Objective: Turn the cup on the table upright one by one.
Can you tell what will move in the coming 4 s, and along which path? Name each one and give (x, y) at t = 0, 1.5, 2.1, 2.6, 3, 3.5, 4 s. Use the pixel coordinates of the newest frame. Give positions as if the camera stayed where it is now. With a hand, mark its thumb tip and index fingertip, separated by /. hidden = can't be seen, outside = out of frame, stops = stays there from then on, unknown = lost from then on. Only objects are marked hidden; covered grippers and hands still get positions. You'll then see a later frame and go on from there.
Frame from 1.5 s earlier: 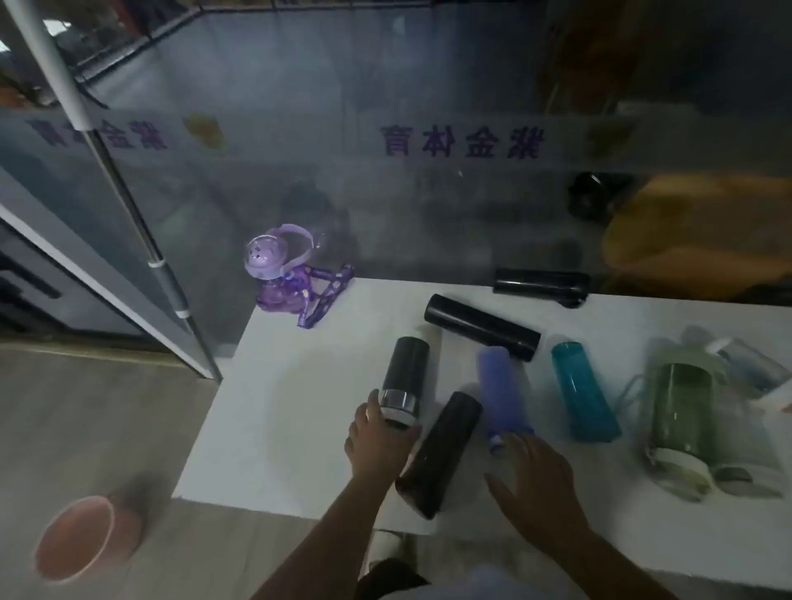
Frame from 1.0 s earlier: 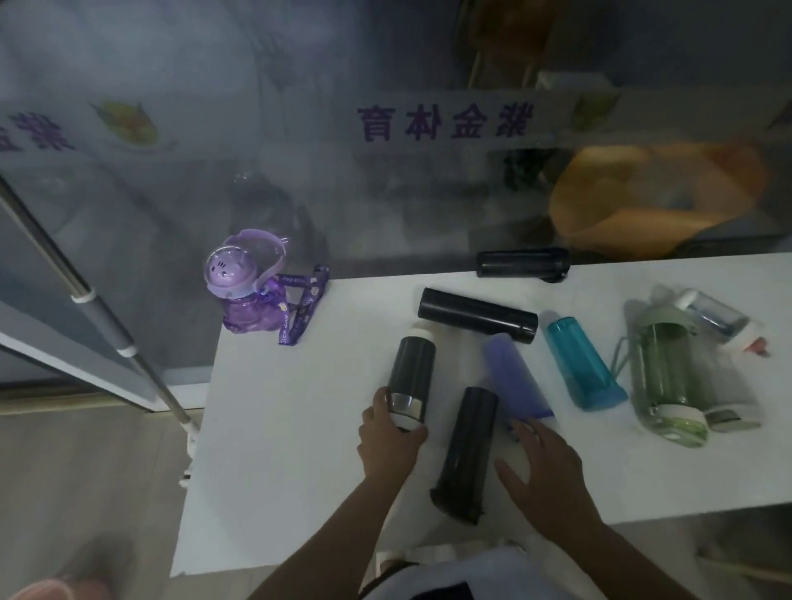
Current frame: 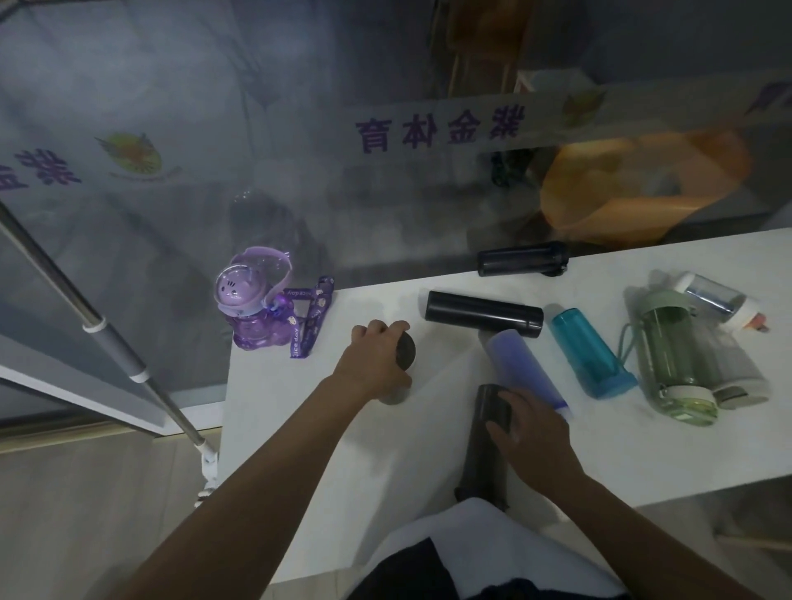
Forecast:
dark gray flip-lid tumbler: (485, 445) (477, 446) (459, 444) (467, 442) (457, 445) stops
lavender bottle: (525, 370) (525, 370) (525, 370) (525, 370) (525, 370) (533, 375) (551, 379)
left hand: (407, 379)/(406, 325) (523, 503)/(480, 471) (507, 456)/(472, 412) (516, 441)/(468, 396) (611, 422)/(552, 381) (584, 412)/(527, 406) (584, 414)/(528, 385)
right hand: (489, 423)/(501, 400) (599, 459)/(586, 417) (598, 442)/(586, 403) (623, 445)/(608, 403) (661, 454)/(642, 407) (720, 473)/(691, 428) (683, 456)/(663, 412)

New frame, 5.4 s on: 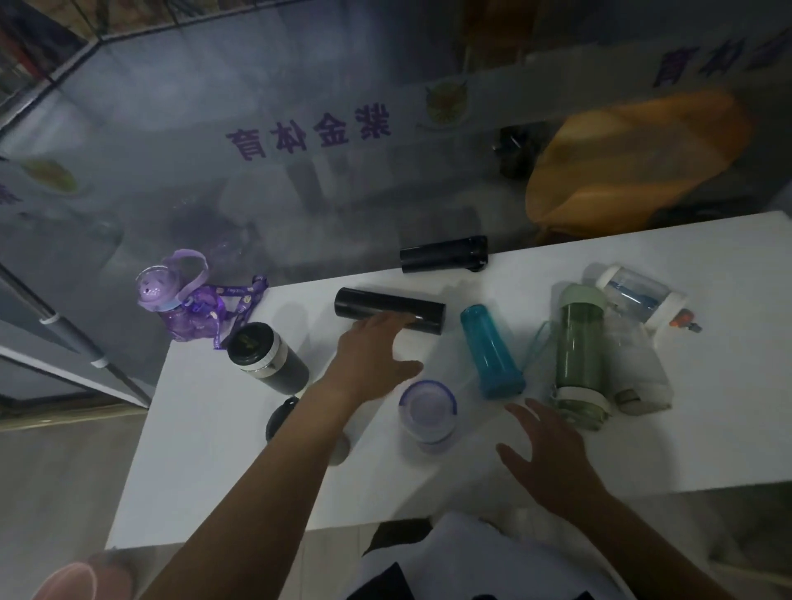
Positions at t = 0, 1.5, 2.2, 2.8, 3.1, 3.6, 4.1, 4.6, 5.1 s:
tall black thermos: (390, 309) (370, 291) (360, 325) stops
left hand: (423, 361)/(413, 311) (376, 294)/(381, 253) (352, 332)/(357, 287) (424, 294)/(424, 241) (480, 291)/(465, 248) (464, 274)/(462, 231) (466, 258)/(458, 231) (450, 261)/(427, 241) (461, 283)/(422, 278)
right hand: (496, 445)/(509, 406) (483, 437)/(509, 414) (470, 439)/(494, 415) (519, 397)/(539, 377) (545, 338)/(564, 317) (571, 329)/(571, 308) (579, 311)/(574, 290) (578, 325)/(573, 301) (588, 342)/(583, 319)

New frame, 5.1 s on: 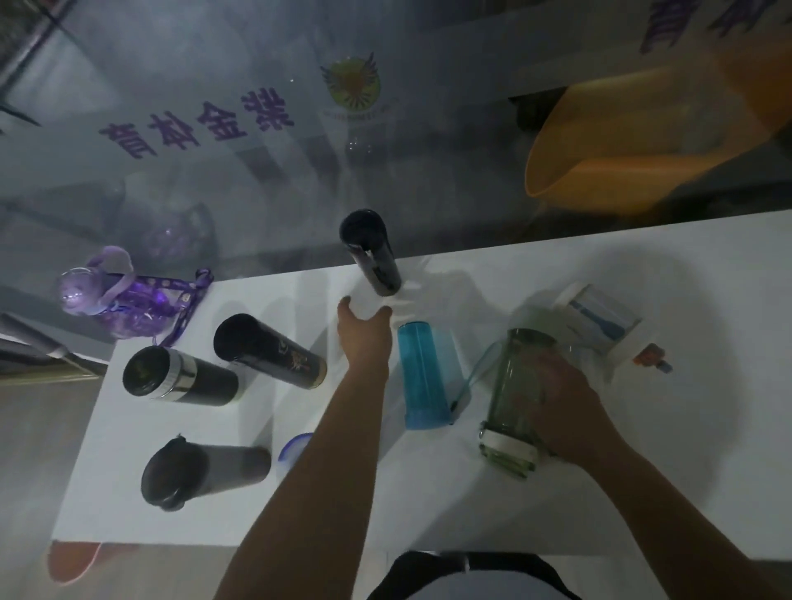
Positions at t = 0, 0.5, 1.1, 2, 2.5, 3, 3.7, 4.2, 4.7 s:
teal bottle: (423, 375) (420, 371) (420, 368) (394, 371) (371, 372) stops
green translucent bottle: (520, 393) (520, 393) (520, 393) (520, 393) (520, 393) (520, 393) (521, 383) (510, 372) (457, 410)
left hand: (384, 306)/(346, 295) (451, 423)/(393, 402) (458, 415)/(414, 416) (404, 372)/(372, 332) (431, 357)/(393, 305) (529, 472)/(470, 408) (549, 467)/(493, 420) (512, 427)/(474, 363) (482, 421)/(471, 357)
right hand: (508, 395)/(513, 362) (525, 518)/(541, 469) (565, 469)/(573, 418) (565, 458)/(555, 428) (574, 458)/(560, 420) (590, 498)/(592, 455) (634, 535)/(646, 489) (602, 469)/(608, 428) (590, 485)/(592, 444)

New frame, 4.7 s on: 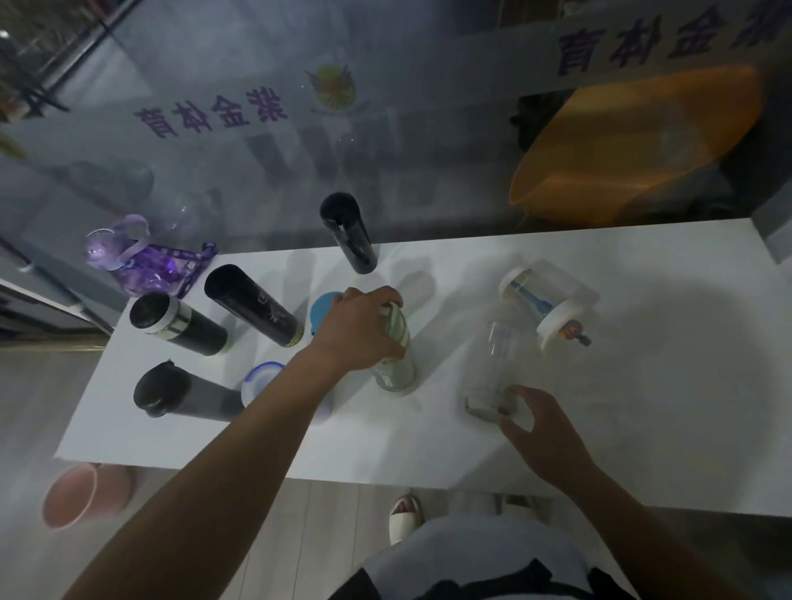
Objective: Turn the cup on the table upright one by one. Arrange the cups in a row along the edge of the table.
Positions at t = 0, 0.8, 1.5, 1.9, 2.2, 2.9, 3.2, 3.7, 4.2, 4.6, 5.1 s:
clear cup with gray lid: (493, 371) (475, 366) (488, 361) (504, 369) (496, 381) (507, 379) stops
clear cup with white lid and blue stem: (546, 302) (546, 302) (546, 302) (546, 302) (546, 302) (544, 301) (544, 299) (561, 296) (601, 348) (604, 359) (604, 359)
left hand: (404, 349)/(402, 301) (389, 369)/(374, 293) (401, 430)/(400, 357) (396, 409)/(390, 335) (399, 405)/(392, 333) (527, 400)/(502, 326) (531, 409)/(491, 342) (534, 409)/(475, 350) (533, 418)/(461, 360) (509, 432)/(435, 377) (391, 514)/(306, 464)
right hand: (499, 422)/(508, 392) (459, 410)/(501, 378) (458, 398)/(504, 362) (482, 385)/(500, 347) (474, 387)/(494, 346) (562, 341)/(595, 311) (546, 336)/(572, 309) (568, 317)/(572, 268) (598, 370)/(575, 315) (566, 352)/(556, 296) (379, 516)/(358, 418)

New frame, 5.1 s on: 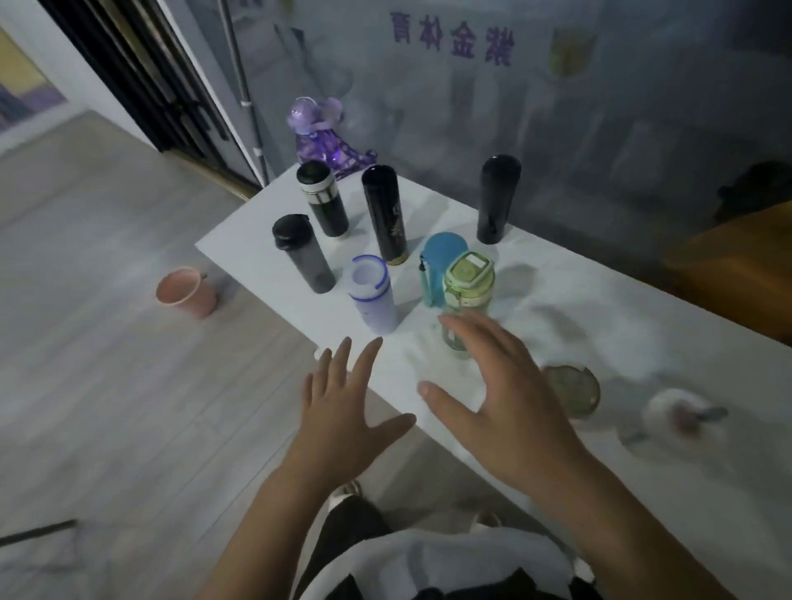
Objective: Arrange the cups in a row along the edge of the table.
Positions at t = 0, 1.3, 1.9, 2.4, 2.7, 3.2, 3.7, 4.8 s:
dark thermos with silver band: (323, 199) (314, 190) (331, 193) (339, 145) stops
tall black thermos: (386, 214) (386, 214) (386, 214) (386, 214) (386, 214) (386, 214) (382, 210) (366, 151)
left hand: (413, 408)/(374, 331) (215, 230)/(212, 193) (262, 219)/(273, 192) (264, 216)/(282, 192) (262, 217)/(281, 193) (280, 221)/(299, 197) (288, 247)/(300, 222) (276, 249)/(293, 224)
right hand: (421, 382)/(444, 311) (260, 178)/(285, 153) (294, 166)/(319, 149) (309, 128)/(320, 113) (312, 129)/(333, 116) (313, 116)/(343, 98) (359, 190)/(389, 163) (345, 128)/(360, 107)

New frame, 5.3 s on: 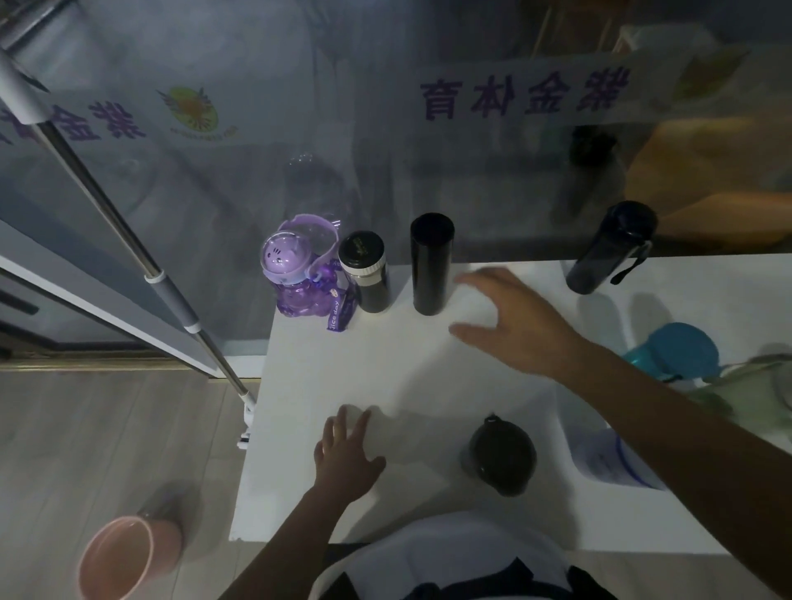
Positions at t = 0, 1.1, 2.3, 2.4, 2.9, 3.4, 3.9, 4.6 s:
dark gray flip-lid tumbler: (499, 454) (495, 301) (496, 271) stops
black bottle with wrist strap: (611, 246) (611, 246) (611, 246) (611, 246) (614, 249) (604, 250) (575, 270) (605, 267)
left hand: (383, 455)/(367, 406) (387, 462)/(369, 412) (437, 457)/(422, 401) (458, 462)/(445, 406) (479, 466)/(460, 409) (500, 461)/(466, 410) (514, 471)/(476, 422) (520, 451)/(488, 402)
right hand: (452, 327)/(455, 275) (498, 311)/(487, 267) (585, 313)/(600, 266) (619, 324)/(638, 280) (634, 266)/(642, 218) (620, 243)/(612, 206) (584, 266)/(563, 230) (638, 263)/(637, 216)

